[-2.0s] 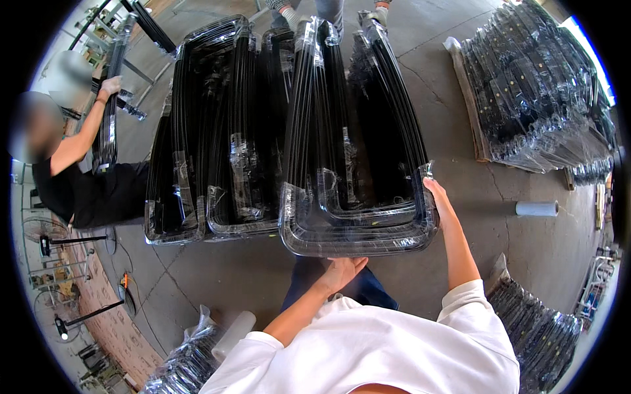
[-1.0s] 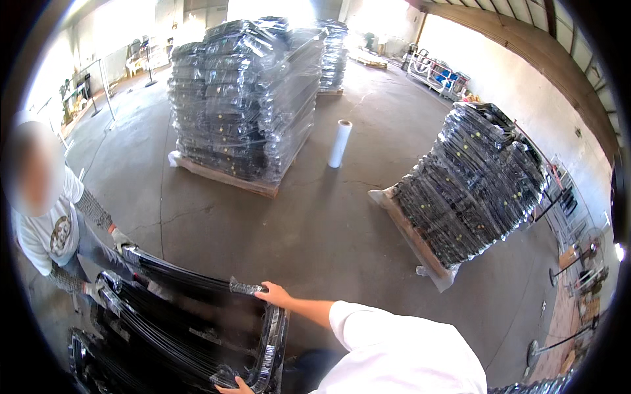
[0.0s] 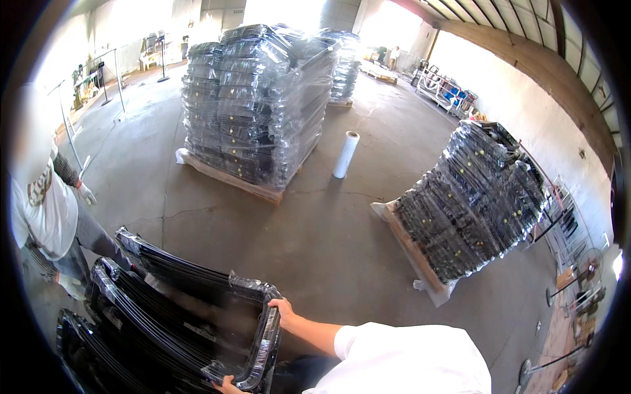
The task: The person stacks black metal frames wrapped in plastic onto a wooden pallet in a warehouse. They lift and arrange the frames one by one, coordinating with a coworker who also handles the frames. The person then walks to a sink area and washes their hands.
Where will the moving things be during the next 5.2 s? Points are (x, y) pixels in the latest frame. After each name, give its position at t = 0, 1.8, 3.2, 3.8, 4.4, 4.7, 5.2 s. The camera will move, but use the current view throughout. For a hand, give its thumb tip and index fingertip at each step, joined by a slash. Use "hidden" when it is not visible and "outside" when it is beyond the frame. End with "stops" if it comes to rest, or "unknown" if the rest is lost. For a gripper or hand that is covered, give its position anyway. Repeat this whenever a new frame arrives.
bundle of black metal frames: (192, 310) (208, 320) (208, 306) (202, 296) (202, 296) (202, 296) hidden
left hand: (230, 375)/(217, 374) (262, 363)/(246, 348) (277, 361)/(256, 350) (300, 373)/(284, 364) (319, 287)/(313, 278) (342, 237)/(340, 230) (429, 154)/(436, 148)
right hand: (269, 304)/(270, 297) (262, 331)/(252, 337) (267, 352)/(256, 342) (305, 359)/(294, 348) (366, 278)/(357, 277) (389, 211)/(382, 212) (390, 97)/(385, 96)

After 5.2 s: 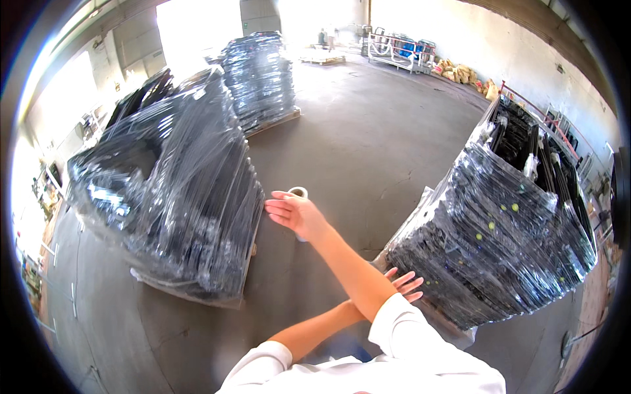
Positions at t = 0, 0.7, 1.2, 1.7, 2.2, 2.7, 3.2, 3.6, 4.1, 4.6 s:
left hand: (403, 310)/(418, 288) (329, 163)/(332, 162) (356, 52)/(349, 49) (335, 58)/(330, 57) (341, 46)/(340, 44) (331, 57)/(329, 58) (336, 52)/(336, 53) (342, 50)/(343, 50) stops
right hand: (286, 199)/(276, 197) (369, 94)/(367, 93) (351, 47)/(357, 44) (344, 41)/(346, 41) (339, 37)/(340, 37) (338, 38)/(338, 39) (341, 49)/(339, 51) (351, 54)/(350, 56) (339, 47)/(338, 48) (345, 47)/(344, 48)

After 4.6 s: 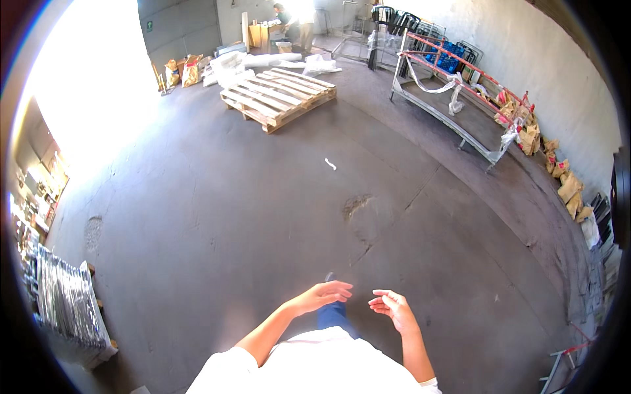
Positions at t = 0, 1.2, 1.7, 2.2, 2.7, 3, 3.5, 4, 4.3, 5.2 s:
left hand: (339, 296)/(349, 288) (367, 70)/(370, 73) (344, 58)/(344, 61) (360, 33)/(362, 35) (328, 45)/(327, 46) (322, 38)/(322, 40) (330, 21)/(330, 23) (309, 28)/(309, 29) (300, 20)/(300, 21) (287, 17)/(287, 18)
right hand: (384, 295)/(376, 293) (395, 99)/(392, 101) (372, 54)/(369, 55) (372, 46)/(372, 46) (348, 27)/(347, 26) (340, 22)/(339, 21) (329, 16)/(326, 15) (311, 15)/(309, 16) (299, 18)/(298, 19) (290, 18)/(290, 19)

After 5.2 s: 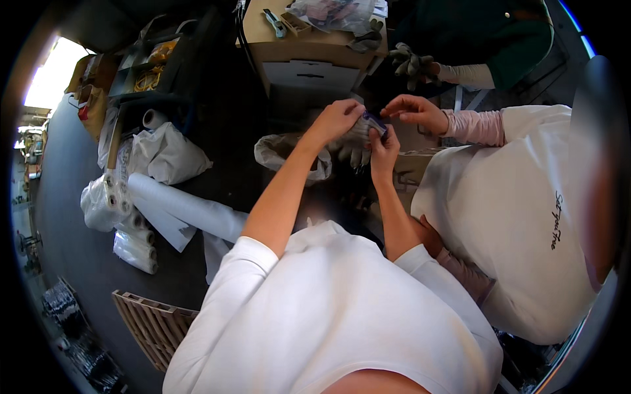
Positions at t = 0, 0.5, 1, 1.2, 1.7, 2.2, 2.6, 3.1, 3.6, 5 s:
pair of grey work gloves: (357, 136) (314, 113) (307, 114) (308, 120) (345, 103) (318, 94) (322, 120) (311, 132) (306, 156) hidden
left hand: (356, 107)/(355, 108) (306, 86)/(315, 91) (306, 95)/(306, 95) (307, 94)/(307, 95) (320, 103)/(324, 97) (316, 98)/(321, 98) (320, 106)/(318, 107) (299, 121)/(304, 119) (309, 139)/(308, 139) (265, 163)/(268, 161)
right hand: (374, 127)/(374, 125) (326, 98)/(331, 95) (321, 92)/(320, 97) (318, 94)/(317, 97) (355, 92)/(359, 97) (322, 103)/(326, 100) (301, 137)/(307, 138) (328, 120)/(326, 119) (308, 148)/(312, 149) (303, 179)/(300, 180)

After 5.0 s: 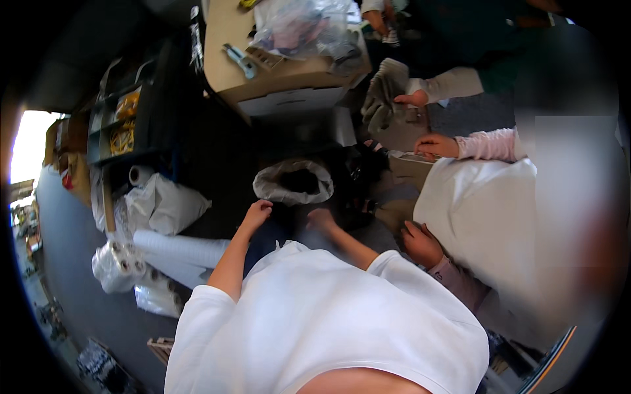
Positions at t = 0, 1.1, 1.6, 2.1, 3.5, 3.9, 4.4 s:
left hand: (271, 209)/(272, 204) (260, 233)/(263, 227) (276, 283)/(277, 276) (255, 283)/(256, 275) (174, 259)/(169, 233) (220, 361)/(212, 359) outside
right hand: (310, 211)/(308, 212) (328, 214)/(317, 206) (303, 257)/(296, 257) (280, 266)/(274, 266) (188, 230)/(183, 224) (216, 298)/(211, 295) outside

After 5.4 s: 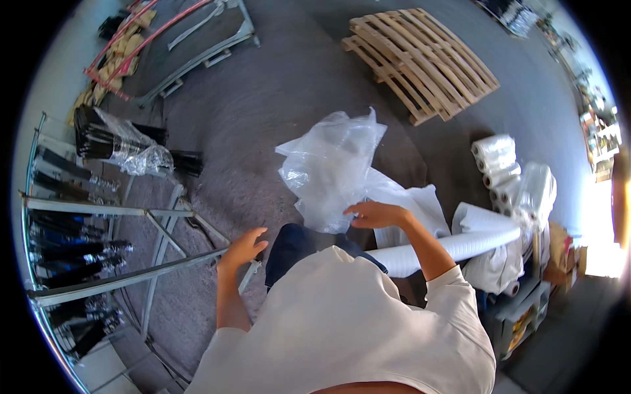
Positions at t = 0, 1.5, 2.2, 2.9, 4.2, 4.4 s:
clear bubble wrap sheet: (332, 167) (341, 164) (358, 111) outside outside (421, 14)
left hand: (267, 242)/(266, 228) (269, 100)/(270, 104) (293, 59)/(296, 64) outside outside outside/(388, 1)
right hand: (355, 219)/(347, 210) (290, 146)/(294, 147) (357, 87)/(361, 88) outside outside (401, 8)/(404, 10)

